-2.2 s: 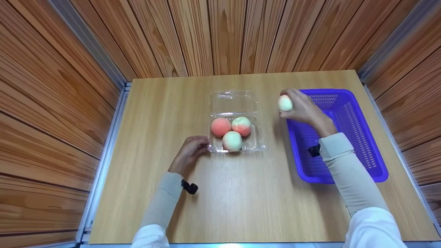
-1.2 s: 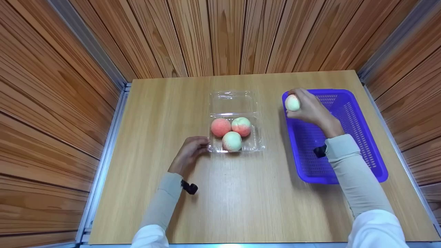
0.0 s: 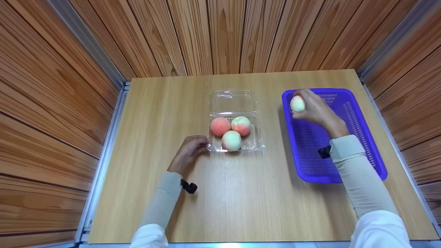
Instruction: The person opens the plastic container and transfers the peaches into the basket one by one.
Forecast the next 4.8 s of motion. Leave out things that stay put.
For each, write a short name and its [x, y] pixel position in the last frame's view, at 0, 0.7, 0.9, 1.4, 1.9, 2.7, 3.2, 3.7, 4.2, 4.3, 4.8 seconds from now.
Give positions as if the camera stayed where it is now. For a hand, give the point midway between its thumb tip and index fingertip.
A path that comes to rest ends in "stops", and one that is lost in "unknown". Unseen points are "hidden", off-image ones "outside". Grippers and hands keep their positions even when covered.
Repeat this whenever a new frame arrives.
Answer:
pale green and pink peach: [299, 104] [300, 105] [300, 106] [300, 107] [301, 109] [301, 112] [300, 115] [300, 117] stops
right hand: [297, 106] [299, 108] [299, 108] [299, 109] [299, 110] [300, 114] [299, 117] [299, 118] stops

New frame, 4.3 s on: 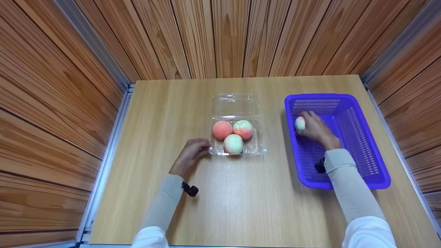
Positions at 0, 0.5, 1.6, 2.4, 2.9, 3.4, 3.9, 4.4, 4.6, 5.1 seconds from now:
right hand: [301, 125] [300, 125] [300, 124] [301, 120] [302, 118] [301, 115] [299, 113] [295, 112] [294, 111] [290, 111]

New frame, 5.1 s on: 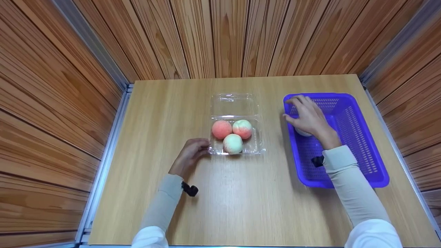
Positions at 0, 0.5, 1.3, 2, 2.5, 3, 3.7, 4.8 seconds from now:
right hand: [289, 110] [285, 110] [275, 110] [266, 111] [261, 113] [257, 117] [252, 121] [244, 129]

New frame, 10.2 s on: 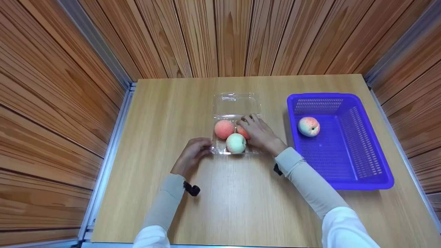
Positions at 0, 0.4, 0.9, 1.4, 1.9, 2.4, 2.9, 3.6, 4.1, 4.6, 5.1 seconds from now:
red and pale green peach: [245, 130] [245, 129] [247, 129] [247, 128] [247, 128] [246, 127] [246, 126] [246, 125] [247, 123] [249, 121] [252, 119]
right hand: [244, 132] [245, 131] [247, 130] [247, 128] [246, 128] [245, 127] [244, 127] [244, 125] [246, 124] [247, 122] [250, 121]

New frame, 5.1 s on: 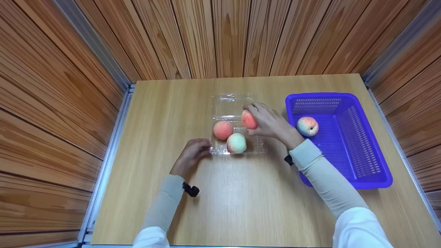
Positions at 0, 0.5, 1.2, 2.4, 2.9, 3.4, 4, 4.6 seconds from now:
red and pale green peach: [250, 119] [253, 117] [260, 115] [271, 111] [276, 109] [282, 108] [288, 106] [295, 105]
right hand: [249, 121] [252, 118] [259, 116] [270, 112] [275, 111] [281, 109] [287, 108] [294, 106]

